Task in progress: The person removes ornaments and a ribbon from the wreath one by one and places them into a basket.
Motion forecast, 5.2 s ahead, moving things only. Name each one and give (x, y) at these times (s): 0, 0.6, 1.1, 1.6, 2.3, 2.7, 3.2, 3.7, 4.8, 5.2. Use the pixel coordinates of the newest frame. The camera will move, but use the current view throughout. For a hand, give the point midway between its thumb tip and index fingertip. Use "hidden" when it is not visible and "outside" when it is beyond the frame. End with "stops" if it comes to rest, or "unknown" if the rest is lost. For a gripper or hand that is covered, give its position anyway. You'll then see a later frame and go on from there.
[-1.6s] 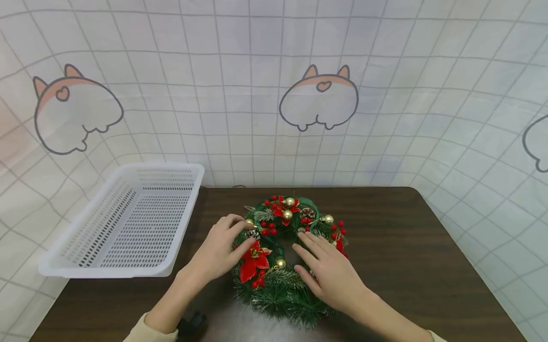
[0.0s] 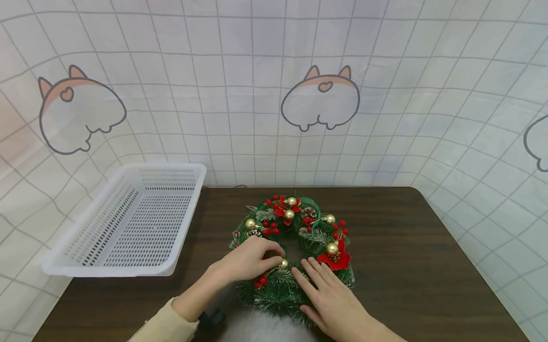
small gold ball ornament: (283, 262) (284, 263) (284, 261) (281, 257) (274, 255) (270, 259) (265, 267) (270, 270) (252, 251) (241, 243)
left hand: (283, 256) (285, 256) (287, 257) (284, 252) (277, 252) (272, 256) (268, 262) (272, 266) (254, 247) (244, 241)

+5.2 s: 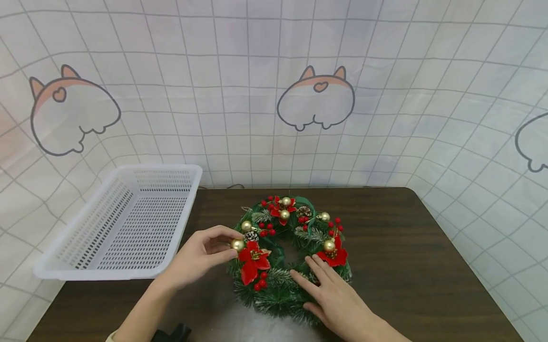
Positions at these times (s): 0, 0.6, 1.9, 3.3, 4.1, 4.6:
small gold ball ornament: (237, 244) (223, 235) (179, 219) (157, 234) (152, 268) (152, 268)
left hand: (241, 243) (226, 234) (184, 216) (168, 228) (174, 239) (183, 220)
right hand: (294, 284) (298, 279) (301, 274) unknown

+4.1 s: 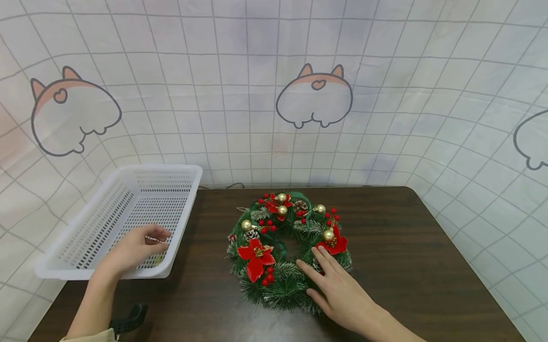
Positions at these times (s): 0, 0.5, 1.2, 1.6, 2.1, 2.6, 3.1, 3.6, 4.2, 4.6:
small gold ball ornament: (247, 224) (247, 224) (247, 224) (247, 224) (247, 224) (248, 225) (246, 225) (251, 224) (254, 224) (261, 225)
left hand: (175, 239) (184, 220) (224, 221) (235, 221) (243, 221) (249, 223) (250, 224) (254, 223) (259, 223) (265, 225)

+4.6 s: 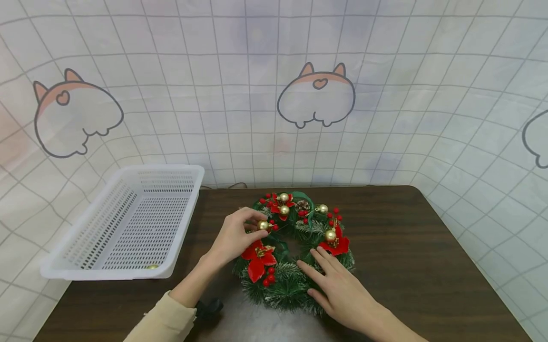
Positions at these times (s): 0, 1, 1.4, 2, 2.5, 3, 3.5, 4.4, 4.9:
small gold ball ornament: (263, 225) (263, 231) (252, 226) (225, 212) (203, 206) (184, 204) (164, 206) (156, 216) (164, 234)
left hand: (267, 225) (267, 230) (257, 225) (231, 211) (209, 204) (193, 201) (174, 203) (166, 211) (172, 221)

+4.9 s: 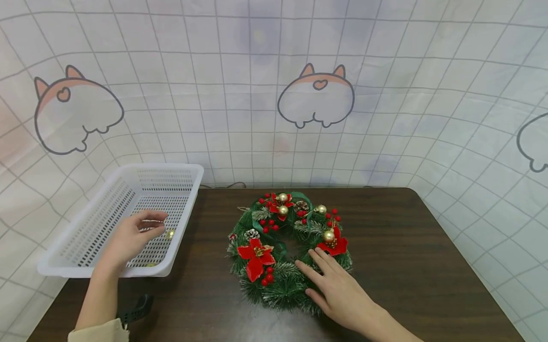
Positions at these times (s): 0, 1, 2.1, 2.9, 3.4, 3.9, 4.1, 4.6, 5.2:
green Christmas wreath with red flowers: (289, 247) (286, 246) (285, 250) (285, 250) (282, 245) (272, 244) stops
small gold ball ornament: (283, 197) (283, 197) (283, 197) (283, 197) (283, 197) (283, 197) (283, 197) (283, 197) (237, 252)
left hand: (171, 219) (175, 216) (195, 215) (218, 218) (228, 220) (233, 225) (235, 228) (238, 241) (241, 251)

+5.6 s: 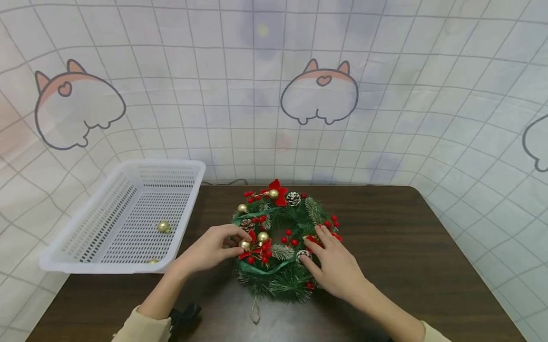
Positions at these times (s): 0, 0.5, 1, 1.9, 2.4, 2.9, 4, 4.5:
small gold ball ornament: (245, 245) (244, 246) (248, 250) (259, 253) (256, 250) (239, 240) (181, 218) (157, 215)
left hand: (247, 243) (248, 244) (253, 248) (263, 254) (259, 250) (242, 238) (186, 218) (165, 213)

